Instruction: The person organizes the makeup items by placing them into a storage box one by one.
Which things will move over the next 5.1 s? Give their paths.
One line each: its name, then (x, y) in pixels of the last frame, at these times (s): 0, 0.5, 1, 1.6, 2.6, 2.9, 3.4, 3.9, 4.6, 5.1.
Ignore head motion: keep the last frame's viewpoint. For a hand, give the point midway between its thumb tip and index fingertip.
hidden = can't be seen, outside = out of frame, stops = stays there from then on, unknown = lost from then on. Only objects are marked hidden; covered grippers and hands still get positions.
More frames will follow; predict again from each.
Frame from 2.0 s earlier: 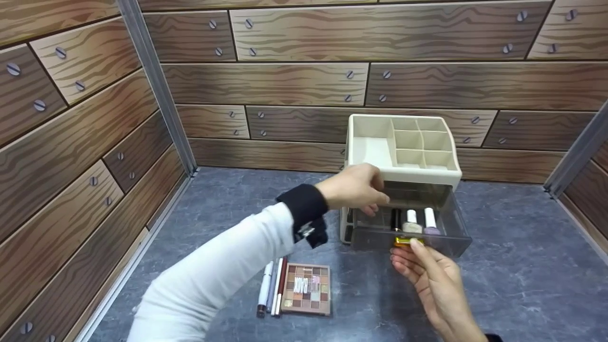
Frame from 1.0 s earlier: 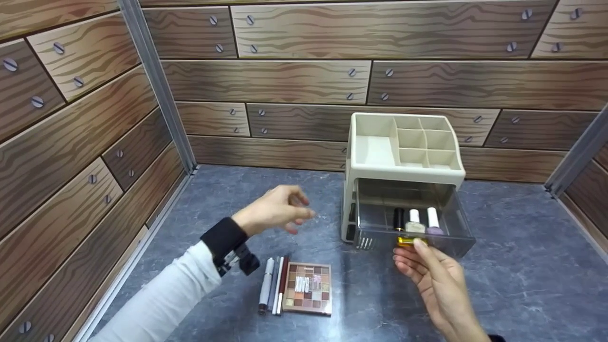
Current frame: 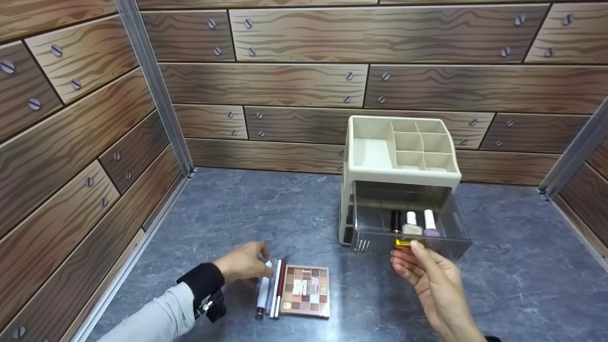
thick white makeup tube with dark end: (264, 289) (263, 291) (261, 290) (259, 269) (302, 217) (326, 210) (358, 200) (369, 194) (377, 202) (382, 208)
left hand: (282, 270) (274, 278) (273, 280) (273, 260) (315, 208) (339, 194) (369, 186) (377, 181) (386, 192) (391, 209)

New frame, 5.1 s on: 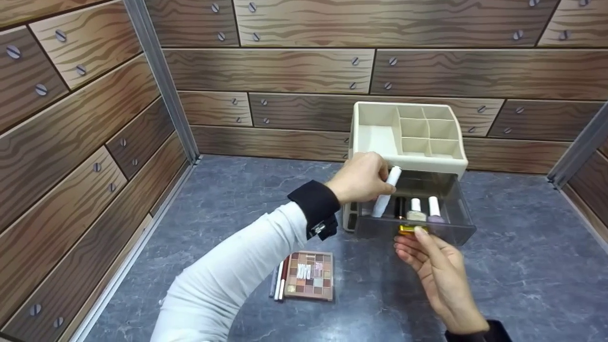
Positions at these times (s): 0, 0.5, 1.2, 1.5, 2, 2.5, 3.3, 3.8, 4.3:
smoky clear top drawer with gold handle: (414, 208) (414, 207) (415, 208) (414, 208) (413, 207) (413, 207) (414, 207) (414, 202) (409, 196)
left hand: (395, 195) (393, 193) (395, 190) (394, 181) (380, 141) (368, 132) stops
right hand: (417, 232) (417, 232) (416, 233) (418, 232) (417, 233) (418, 234) (417, 232) (418, 221) (412, 209)

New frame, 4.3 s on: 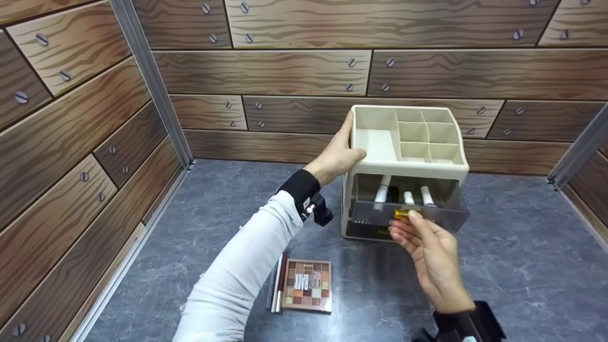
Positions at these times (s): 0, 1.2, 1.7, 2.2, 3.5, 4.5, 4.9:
smoky clear top drawer with gold handle: (409, 202) (405, 186) stops
smoky clear middle drawer with gold handle: hidden (382, 209) (382, 209) (394, 211) (398, 221) (400, 236) (403, 239)
right hand: (413, 217) (408, 187) (405, 200) (403, 215) (403, 230) (404, 255) (406, 261)

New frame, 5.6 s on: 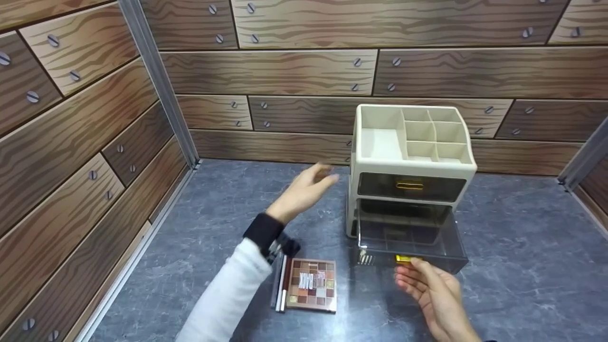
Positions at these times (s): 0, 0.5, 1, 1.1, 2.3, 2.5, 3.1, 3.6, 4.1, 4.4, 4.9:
lavender makeup pencil: (275, 282) (275, 282) (275, 282) (275, 282) (271, 274) (272, 270) (304, 256) (332, 242) (362, 226) (373, 226) (393, 225)
left hand: (345, 177) (307, 230) (287, 255) (286, 259) (285, 264) (287, 260) (315, 247) (339, 230) (371, 220) (383, 219) (397, 216)

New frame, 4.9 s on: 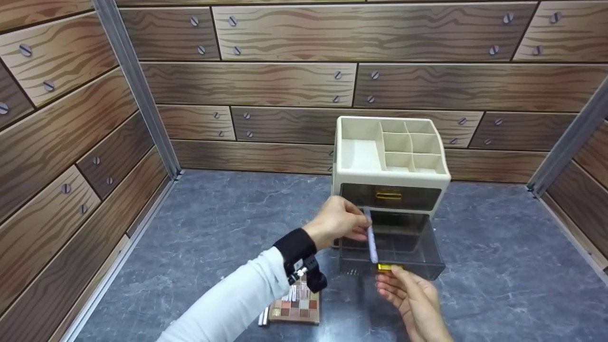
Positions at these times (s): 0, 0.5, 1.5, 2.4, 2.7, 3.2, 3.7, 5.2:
lavender makeup pencil: (371, 236) (387, 239) (392, 240) (414, 241) stops
thin white makeup pencil: (261, 318) (261, 318) (261, 318) (261, 318) (261, 318) (261, 318) (261, 318) (256, 294)
left hand: (377, 226) (388, 230) (396, 236) (371, 214) (345, 218) (305, 242) (282, 268) (273, 279)

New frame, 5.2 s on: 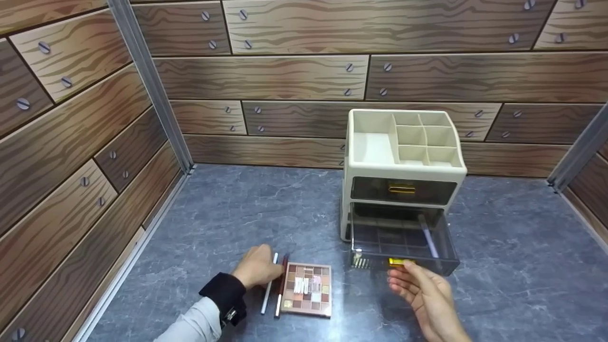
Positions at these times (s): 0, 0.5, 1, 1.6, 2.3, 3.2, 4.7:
thin white makeup pencil: (269, 284) (268, 278) (279, 266) (299, 256) (325, 244) (360, 232) (389, 236)
left hand: (285, 272) (283, 265) (296, 251) (315, 242) (340, 231) (372, 225) (396, 227)

